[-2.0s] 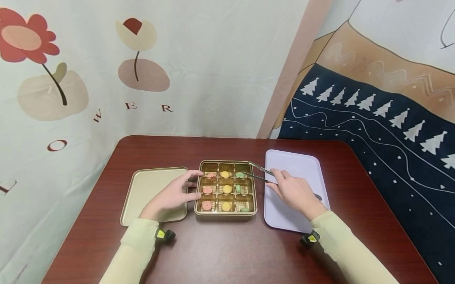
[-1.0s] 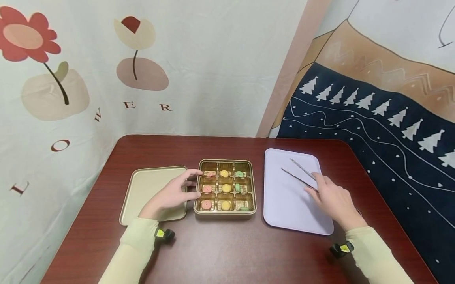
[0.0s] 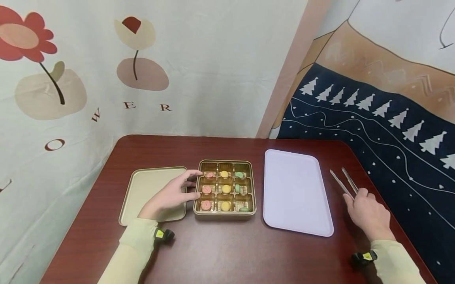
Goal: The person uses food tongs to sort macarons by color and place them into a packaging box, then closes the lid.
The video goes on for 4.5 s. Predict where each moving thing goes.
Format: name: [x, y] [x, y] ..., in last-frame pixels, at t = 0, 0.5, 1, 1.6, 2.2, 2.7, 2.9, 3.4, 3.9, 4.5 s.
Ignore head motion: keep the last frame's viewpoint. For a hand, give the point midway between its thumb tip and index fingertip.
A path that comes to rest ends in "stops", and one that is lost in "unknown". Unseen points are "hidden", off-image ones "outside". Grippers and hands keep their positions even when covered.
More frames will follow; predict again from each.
metal food tongs: [360, 204] [363, 208] [364, 210] stops
left hand: [195, 185] [195, 185] [195, 185] [194, 184] [184, 178] [150, 184] [135, 187] [117, 197] [126, 198] [123, 192]
right hand: [350, 199] [355, 204] [355, 204] [351, 192] [297, 173] [240, 170] [219, 173] [178, 187] [174, 191] [173, 192]

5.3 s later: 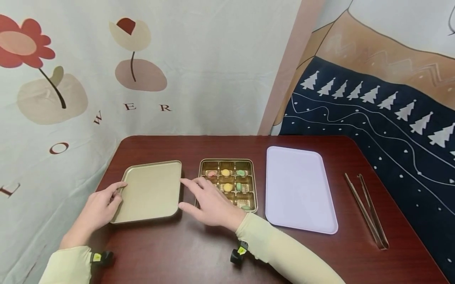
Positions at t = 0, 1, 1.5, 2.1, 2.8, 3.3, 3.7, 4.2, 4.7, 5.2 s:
square gold tin lid: [148, 192] [162, 195] [194, 188] [224, 185] [226, 180] [225, 166] [224, 166] [226, 175] [225, 181] [226, 184]
left hand: [115, 189] [125, 190] [158, 184] [190, 181] [191, 174] [188, 173] [188, 168] [196, 171] [197, 173] [197, 174]
right hand: [173, 191] [186, 185] [217, 180] [245, 179] [248, 176] [250, 178] [248, 165] [247, 166] [244, 175] [246, 174]

